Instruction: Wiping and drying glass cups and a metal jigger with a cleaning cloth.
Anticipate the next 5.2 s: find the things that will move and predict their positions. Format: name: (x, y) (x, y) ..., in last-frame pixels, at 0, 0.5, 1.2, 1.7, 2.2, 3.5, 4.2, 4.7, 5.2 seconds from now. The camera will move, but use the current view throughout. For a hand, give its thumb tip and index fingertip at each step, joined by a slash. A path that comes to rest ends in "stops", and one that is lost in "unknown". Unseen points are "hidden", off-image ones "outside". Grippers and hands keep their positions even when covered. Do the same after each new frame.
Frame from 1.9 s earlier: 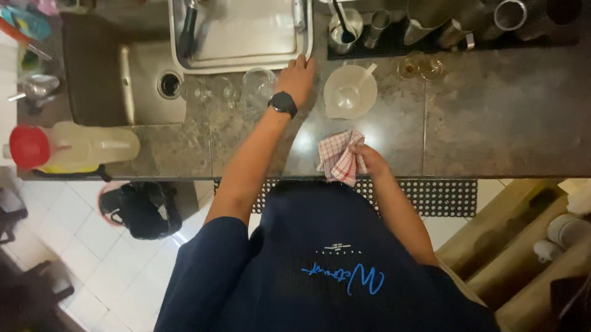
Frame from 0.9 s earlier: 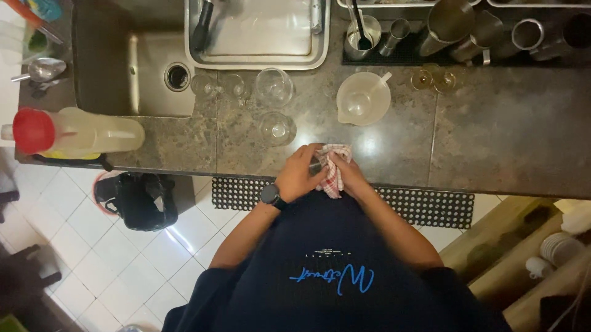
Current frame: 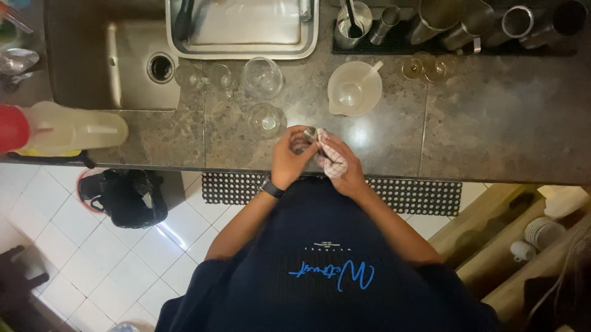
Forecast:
metal jigger: (311, 139) (311, 142) (320, 141) (321, 143) (318, 143) (307, 135) (292, 132) (265, 131) (259, 140)
red and white checkered cloth: (331, 156) (327, 160) (335, 156) (340, 158) (338, 153) (324, 151) (305, 151) (273, 152) (264, 151)
left hand: (317, 142)/(308, 128) (320, 147)/(309, 131) (322, 144)/(315, 128) (327, 146)/(319, 131) (326, 148)/(312, 133) (315, 147)/(301, 123) (296, 140)/(292, 120) (261, 129)/(262, 116) (255, 138)/(256, 124)
right hand: (327, 168)/(323, 142) (316, 168)/(318, 143) (326, 156)/(328, 132) (331, 155)/(332, 135) (325, 155)/(325, 130) (312, 162)/(307, 138) (290, 157)/(295, 128) (261, 157)/(260, 128) (251, 157)/(256, 123)

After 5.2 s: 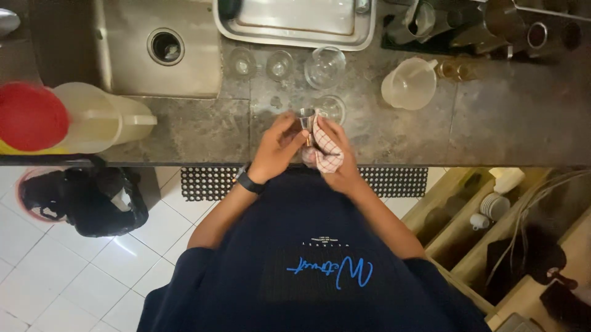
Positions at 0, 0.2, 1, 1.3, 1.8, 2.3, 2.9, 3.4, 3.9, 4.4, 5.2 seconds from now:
metal jigger: (307, 136) (296, 136) (291, 144) (288, 145) (292, 152) (293, 150) (300, 153) (314, 153) (334, 129) (326, 118) (343, 141)
red and white checkered cloth: (326, 148) (313, 153) (319, 156) (324, 155) (325, 163) (326, 170) (335, 167) (340, 169) (348, 164) (348, 163) (364, 145)
left hand: (306, 134)/(303, 118) (290, 132)/(285, 111) (291, 150)/(290, 128) (283, 148)/(285, 130) (287, 155)/(297, 138) (287, 151)/(296, 145) (299, 166)/(299, 140) (316, 161)/(320, 142) (326, 131)/(336, 132) (317, 122)/(323, 114) (342, 139)/(341, 128)
right hand: (309, 154)/(318, 119) (295, 163)/(304, 126) (305, 158)/(308, 129) (315, 155)/(312, 138) (321, 171)/(306, 151) (332, 173)/(315, 158) (326, 175)/(325, 151) (325, 172)/(329, 149) (335, 164)/(340, 142) (340, 170)/(328, 147) (350, 153)/(348, 125)

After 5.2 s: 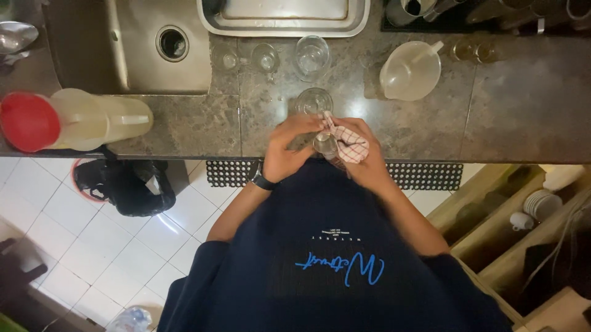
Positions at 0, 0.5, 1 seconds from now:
metal jigger: (323, 141) (322, 135) (308, 102)
left hand: (323, 138)/(319, 127) (328, 136)/(323, 121) (321, 112)/(310, 89)
right hand: (334, 153)/(331, 122) (337, 146)/(339, 121) (346, 147)/(346, 126)

